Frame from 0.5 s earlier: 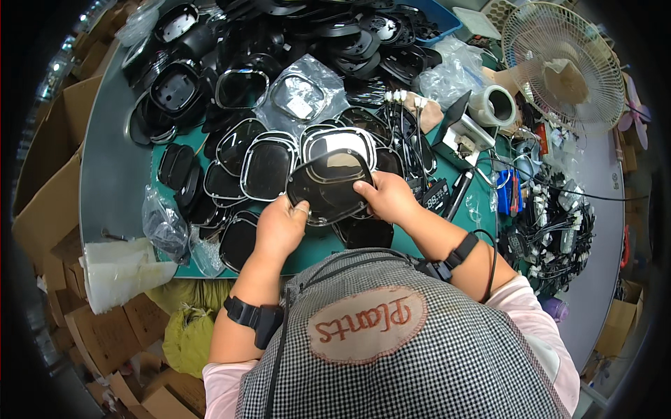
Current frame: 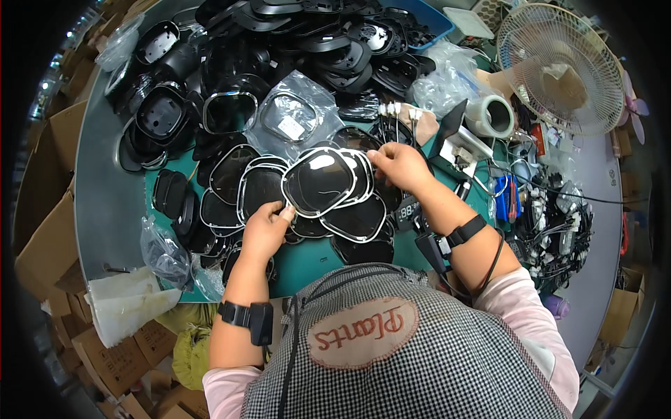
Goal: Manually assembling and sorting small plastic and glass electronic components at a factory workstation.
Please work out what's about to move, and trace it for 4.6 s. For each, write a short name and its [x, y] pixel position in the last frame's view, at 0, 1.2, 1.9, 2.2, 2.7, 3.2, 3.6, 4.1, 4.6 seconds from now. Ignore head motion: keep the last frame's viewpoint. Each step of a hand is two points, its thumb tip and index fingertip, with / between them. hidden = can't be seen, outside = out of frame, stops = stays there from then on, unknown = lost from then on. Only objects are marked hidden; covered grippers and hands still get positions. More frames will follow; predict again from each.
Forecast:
smoky translucent lens panel: hidden [181, 186] [250, 195] [312, 199] [315, 226] [334, 201] [321, 208] [318, 225] [325, 234]
black and silver bezel ring: hidden [379, 95] [306, 165] [317, 194] [314, 219] [309, 210] [322, 208] [318, 221] [325, 233]
left hand: [292, 209]/[281, 208] [183, 193]/[164, 202] [206, 193]/[213, 182] [254, 193]/[255, 175] [239, 204]/[297, 192] [261, 204]/[280, 197] [254, 204]/[298, 185] [290, 225]/[294, 205] [289, 233]/[297, 222]
right hand: [369, 155]/[379, 166] [409, 91]/[409, 99] [331, 142]/[317, 149] [350, 160]/[319, 159] [343, 223]/[327, 176] [371, 178]/[382, 174] [363, 176]/[354, 178] [350, 193]/[351, 176] [346, 206]/[335, 209]

